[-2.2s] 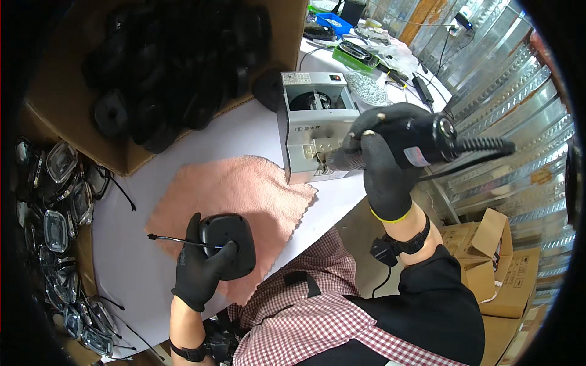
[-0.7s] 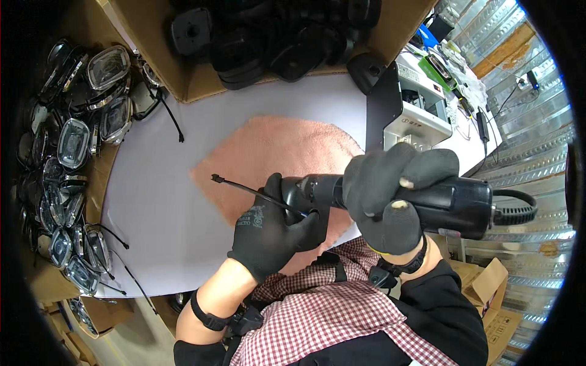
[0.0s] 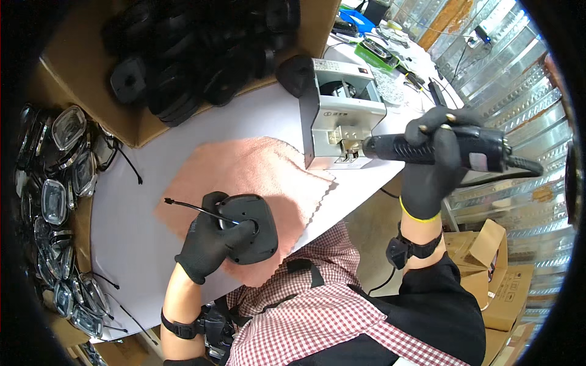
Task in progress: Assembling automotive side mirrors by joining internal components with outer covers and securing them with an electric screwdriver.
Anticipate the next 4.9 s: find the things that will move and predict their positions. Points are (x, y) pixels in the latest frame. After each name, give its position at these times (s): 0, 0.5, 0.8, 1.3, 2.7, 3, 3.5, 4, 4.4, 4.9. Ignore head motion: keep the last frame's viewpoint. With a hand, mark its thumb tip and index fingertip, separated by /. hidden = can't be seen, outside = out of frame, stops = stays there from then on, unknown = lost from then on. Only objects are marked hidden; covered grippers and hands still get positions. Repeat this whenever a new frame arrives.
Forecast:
black electric screwdriver: (435, 148) (423, 154) (402, 201) (327, 262) (286, 313) (271, 290) (321, 305) (411, 177) (415, 159) hidden
assembled black mirror unit with cable: (248, 229) (250, 221) (252, 220) (253, 219) (258, 221) (263, 217) (253, 231) (210, 333) hidden hidden
left hand: (252, 228)/(231, 199) (248, 212)/(234, 191) (251, 209)/(235, 190) (256, 214)/(243, 194) (265, 216)/(244, 190) (265, 214)/(243, 191) (259, 234)/(228, 200) (211, 333)/(210, 327) (203, 291)/(206, 287) (243, 237)/(233, 215)
right hand: (440, 130)/(446, 112) (425, 131)/(435, 115) (466, 185)/(458, 152) (378, 297)/(391, 244) (310, 358)/(313, 335) (282, 325)/(300, 296) (422, 302)/(415, 288) (440, 155)/(433, 140) (440, 129)/(430, 124) (374, 83)/(361, 79)

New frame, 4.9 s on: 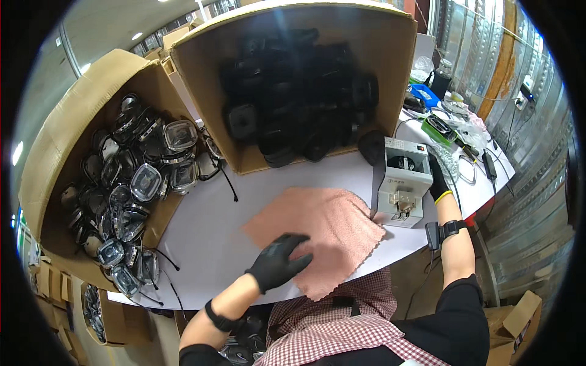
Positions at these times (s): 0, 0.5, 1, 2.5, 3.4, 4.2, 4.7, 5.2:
black plastic mirror cover: hidden hidden hidden (326, 169) (309, 207) (314, 213) (304, 212) (255, 233)
chrome-rimmed mirror insert with cable: hidden hidden hidden (232, 224) (232, 224) (241, 253) (254, 255) (251, 254)
chrome-rimmed mirror insert with cable: (146, 182) (146, 182) (152, 178) (200, 236) (198, 228) stops
chrome-rimmed mirror insert with cable: (125, 280) (125, 280) (125, 280) (126, 283) (146, 278) stops
left hand: (312, 258)/(308, 242) (343, 233)/(337, 203) (160, 184)/(135, 172) (138, 285)/(118, 286) (197, 239)/(185, 230) (229, 218)/(239, 215) (255, 235)/(258, 234) (258, 239)/(265, 240)
right hand: (435, 156)/(425, 152) (383, 212)/(380, 197) (340, 201)/(335, 179) (324, 183)/(320, 169) (325, 207)/(326, 197) (316, 231)/(312, 202) (311, 245)/(307, 204) (284, 269)/(268, 221)

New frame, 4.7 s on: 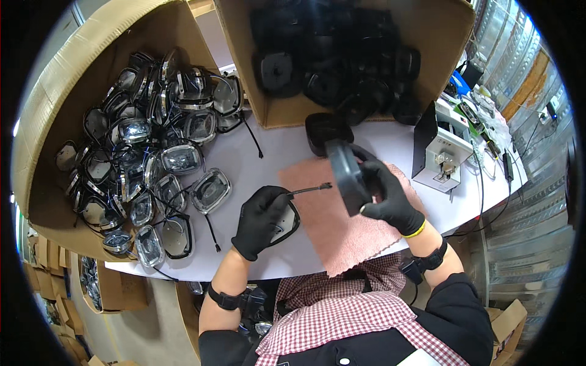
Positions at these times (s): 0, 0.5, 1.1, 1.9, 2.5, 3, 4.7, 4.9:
black plastic mirror cover: (350, 178) (295, 196) (300, 226) (338, 206) (296, 210) (287, 205) (309, 221) (306, 220)
chrome-rimmed mirror insert with cable: (279, 221) (280, 220) (267, 218) (270, 217) (270, 216) (270, 215) (295, 224) (292, 223)
left hand: (285, 198)/(288, 197) (292, 203)/(298, 204) (292, 215)/(297, 206) (302, 208)/(309, 212) (294, 209)/(292, 191) (252, 232)/(253, 218) (324, 253)/(289, 193) (325, 250)/(292, 193)
right hand: (355, 215)/(352, 168) (325, 241)/(311, 183) (314, 246)/(293, 181) (349, 172)/(327, 167) (279, 174)/(272, 171) (288, 186)/(287, 172) (316, 230)/(311, 195) (315, 221)/(313, 189)

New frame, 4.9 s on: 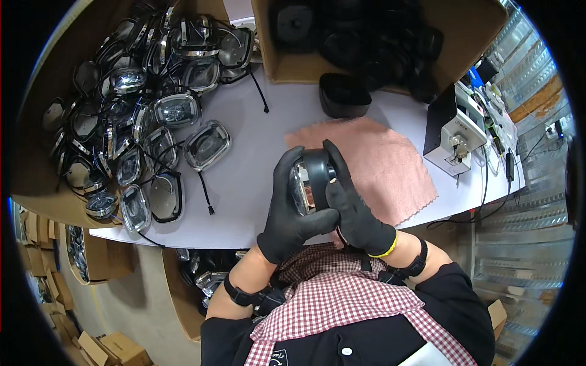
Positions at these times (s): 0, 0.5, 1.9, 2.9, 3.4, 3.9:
black plastic mirror cover: (319, 183) (318, 179) (339, 190) (354, 188) (354, 202) (343, 154)
chrome-rimmed mirror insert with cable: (302, 186) (286, 181) (354, 191) (366, 182) (353, 175) hidden
left hand: (337, 219)/(305, 151) (325, 222)/(289, 162) (328, 211)/(300, 158) (349, 216)/(316, 159) (341, 229)/(327, 171) (322, 147)/(313, 135)
right hand: (330, 185)/(326, 149) (348, 198)/(321, 167) (340, 232)/(345, 145) (344, 248)/(362, 142) (357, 236)/(374, 163) (387, 187)/(396, 149)

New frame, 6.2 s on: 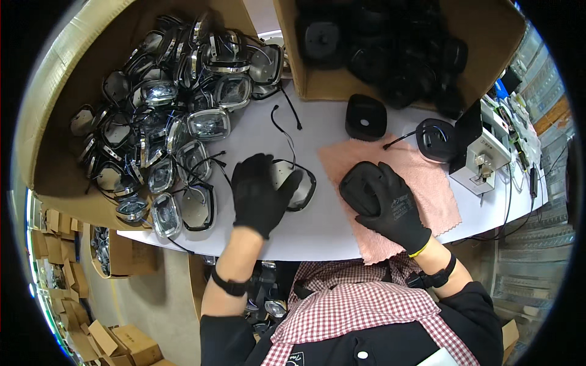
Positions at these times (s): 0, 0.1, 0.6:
chrome-rimmed mirror insert with cable: (291, 185) (289, 187) (283, 209)
black plastic mirror cover: (364, 188) (365, 188) (385, 160)
left hand: (290, 177)/(272, 155) (295, 159)/(277, 140) (304, 159)/(312, 161)
right hand: (366, 215)/(368, 175) (366, 214)/(370, 172) (413, 164)/(388, 148)

